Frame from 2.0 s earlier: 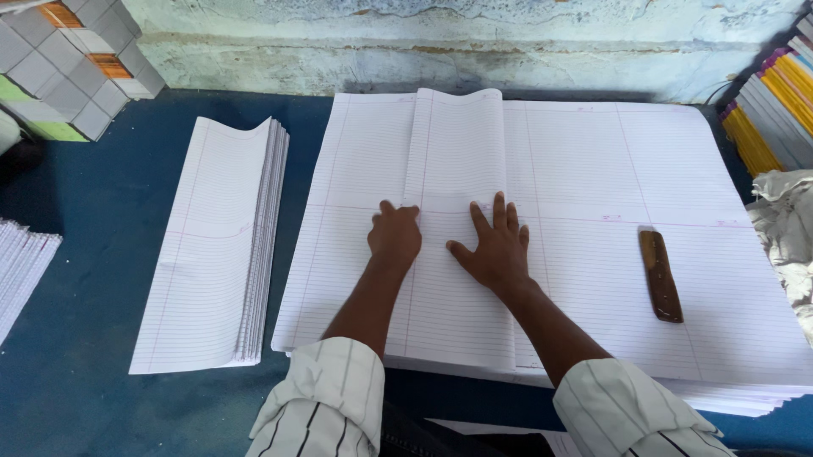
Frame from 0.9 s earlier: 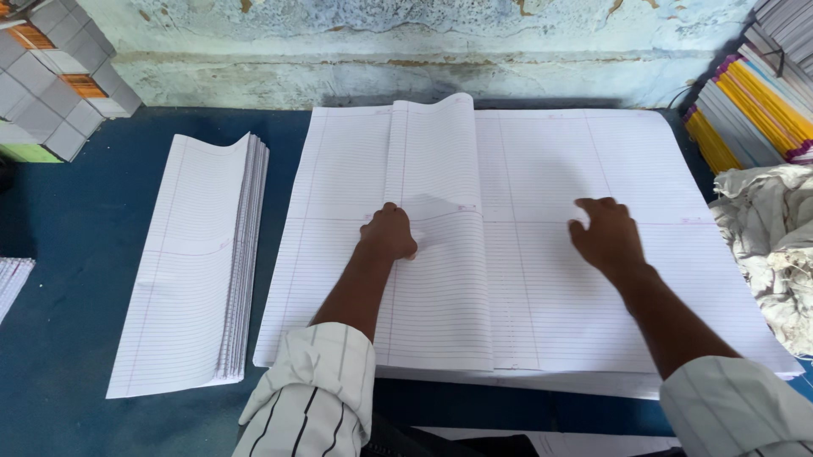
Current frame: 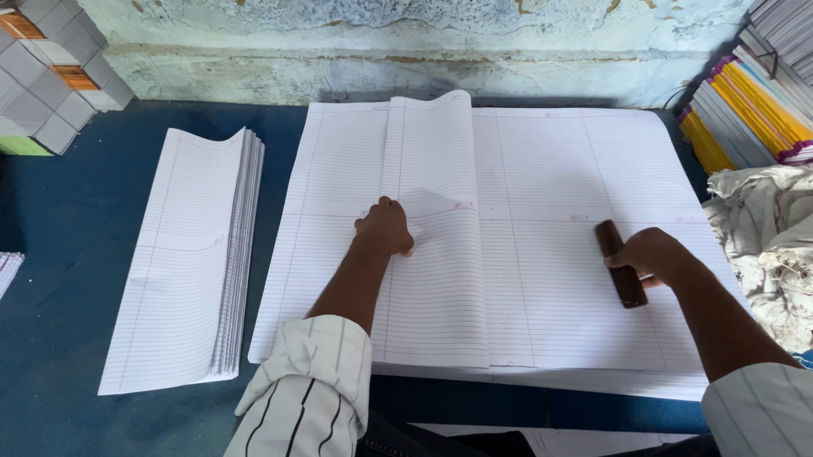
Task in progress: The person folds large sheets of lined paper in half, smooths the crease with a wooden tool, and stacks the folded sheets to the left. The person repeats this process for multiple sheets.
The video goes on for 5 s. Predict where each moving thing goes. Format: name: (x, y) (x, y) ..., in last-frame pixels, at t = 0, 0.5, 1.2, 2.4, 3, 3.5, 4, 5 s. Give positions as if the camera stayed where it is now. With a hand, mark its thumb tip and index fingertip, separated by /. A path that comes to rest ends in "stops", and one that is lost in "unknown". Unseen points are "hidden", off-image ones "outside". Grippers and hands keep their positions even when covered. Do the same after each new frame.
brown wooden creasing tool: (621, 263) (510, 217) (474, 235) (466, 187) (459, 167) (455, 153) (452, 139) (454, 117)
left hand: (406, 257)/(392, 215) (404, 258)/(411, 208) (411, 270)/(408, 211) (407, 267)/(402, 208) (404, 264)/(402, 204) stops
right hand: (604, 262)/(621, 256) (517, 223)/(509, 212) (483, 245)/(473, 224) (475, 201)/(469, 183) (470, 181)/(467, 164) (467, 167)/(465, 151) (464, 153)/(464, 137) (466, 131)/(469, 114)

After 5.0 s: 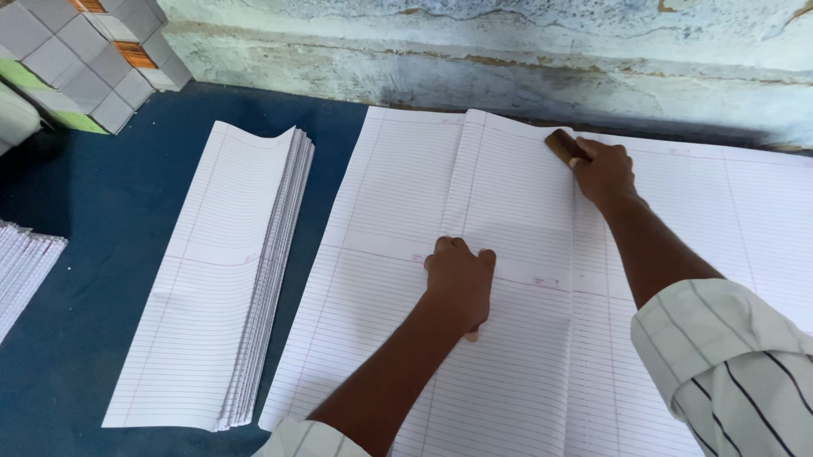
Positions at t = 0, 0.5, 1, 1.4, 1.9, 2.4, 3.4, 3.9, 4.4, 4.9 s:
brown wooden creasing tool: (574, 155) (578, 145) (585, 138) (584, 156) (575, 184) (573, 206) (576, 249) (581, 269) (582, 286) (580, 309)
left hand: (469, 333)/(476, 255) (468, 340)/(478, 254) (472, 332)/(481, 254) (477, 321)/(482, 253) (475, 333)/(480, 261) (479, 330)/(482, 257) (482, 341)/(480, 263) (484, 333)/(477, 274) (477, 317)/(479, 277) (496, 361)/(483, 274)
right hand: (572, 162)/(578, 140) (577, 151)/(586, 128) (580, 147)/(592, 124) (582, 163)/(589, 140) (575, 194)/(579, 170) (574, 213)/(575, 190) (576, 259)/(574, 231) (579, 278)/(576, 247) (583, 297)/(578, 266) (584, 321)/(578, 288)

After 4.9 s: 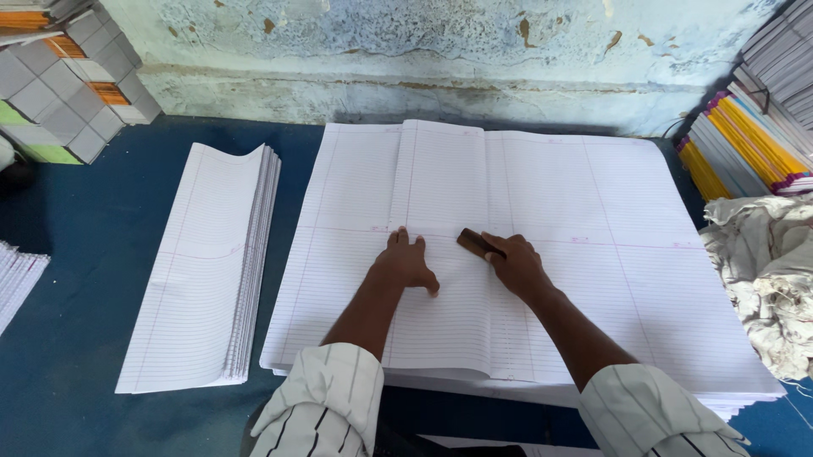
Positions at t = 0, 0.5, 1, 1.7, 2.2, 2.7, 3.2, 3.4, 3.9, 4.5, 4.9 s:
brown wooden creasing tool: (486, 249) (488, 269) (497, 297) (502, 325) (508, 349) (511, 371) (517, 395) (520, 402) (535, 421) (578, 380) (687, 348)
left hand: (430, 297)/(417, 237) (433, 298)/(417, 236) (433, 298)/(419, 238) (432, 288)/(422, 260) stops
right hand: (489, 256)/(485, 236) (489, 272)/(484, 250) (492, 296)/(486, 271) (494, 309)/(487, 285) (498, 324)/(490, 298) (501, 339)/(490, 311) (508, 352)/(494, 325) (509, 356)/(495, 330) (515, 373)/(493, 352) (541, 343)/(534, 317) (625, 308)/(626, 288)

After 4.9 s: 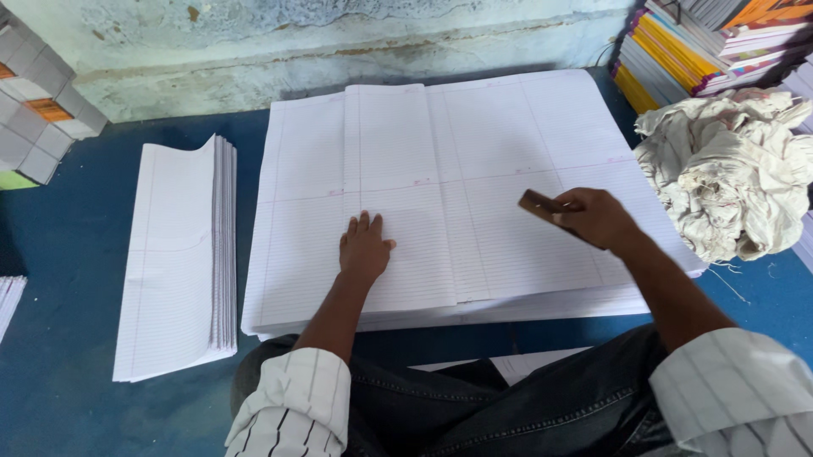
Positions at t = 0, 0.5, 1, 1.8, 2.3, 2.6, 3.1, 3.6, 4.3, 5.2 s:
brown wooden creasing tool: (554, 213) (713, 230) (763, 300) (718, 327) stops
left hand: (392, 241)/(376, 215) (391, 242)/(376, 216) (392, 244)/(376, 219) (389, 245)/(374, 220) (389, 245)/(374, 220) (391, 245)/(375, 220) (391, 244)/(375, 218) (391, 245)/(375, 221) (386, 246)/(385, 233) (434, 216)/(415, 202)
right hand: (555, 220)/(556, 204) (703, 227)/(704, 215) (749, 292)/(750, 284) (704, 319)/(712, 311) (723, 310)/(733, 319) (717, 266)/(726, 274) (660, 193)/(664, 199) (552, 190)/(557, 193) (498, 221)/(504, 223) (484, 236)/(488, 235)

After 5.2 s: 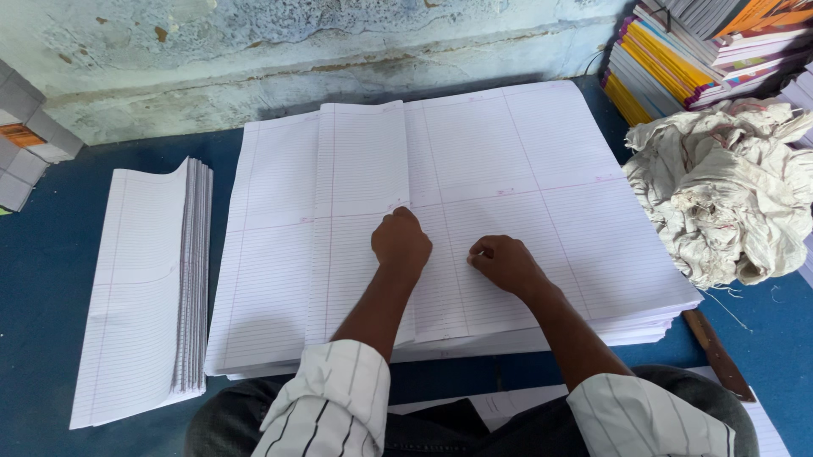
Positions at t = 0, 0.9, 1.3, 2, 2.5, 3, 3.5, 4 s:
folded lined paper sheets: (362, 218) (406, 194) (426, 197) (406, 218) (409, 223) (402, 224) (386, 221) (315, 213)
left hand: (419, 237)/(398, 223) (406, 177)/(405, 187) (405, 166)/(413, 176) (368, 230)/(366, 229) (396, 263)/(358, 251) (374, 246)/(354, 229) (355, 239)/(337, 220) (284, 233)/(265, 214)
right hand: (470, 259)/(475, 257) (453, 238)/(453, 246) (463, 225)/(456, 246) (444, 256)/(456, 250) (437, 271)/(462, 245) (444, 248)/(445, 245) (420, 253)/(424, 249) (350, 246)/(357, 240)

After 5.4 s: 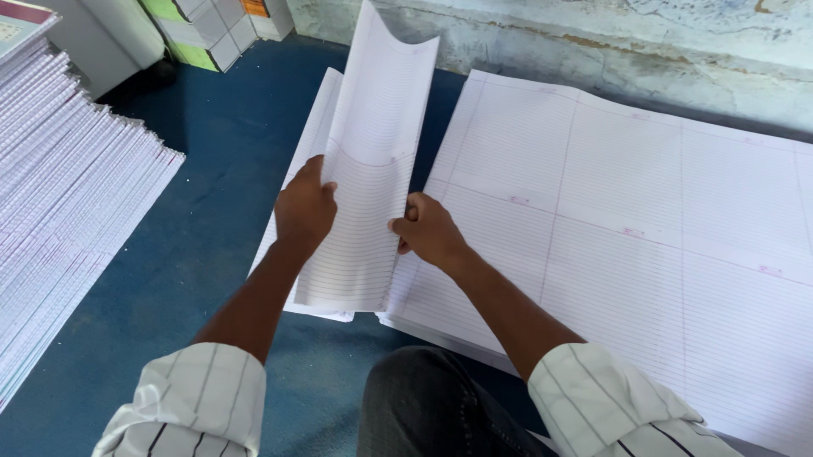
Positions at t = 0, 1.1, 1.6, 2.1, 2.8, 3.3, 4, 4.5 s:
folded lined paper sheets: (365, 171) (326, 198) (326, 199) (328, 198) (331, 198) (331, 191) stops
left hand: (332, 184)/(318, 158) (297, 211)/(284, 189) (296, 211)/(282, 192) (296, 213)/(277, 193) (298, 217)/(280, 215) (334, 210)/(318, 172) (465, 229)/(464, 216) (531, 303)/(501, 262)
right hand: (390, 222)/(396, 214) (353, 241)/(362, 231) (347, 243)/(361, 236) (356, 243)/(372, 225) (336, 254)/(384, 236) (366, 207)/(401, 191) (495, 215)/(514, 201) (575, 268)/(593, 250)

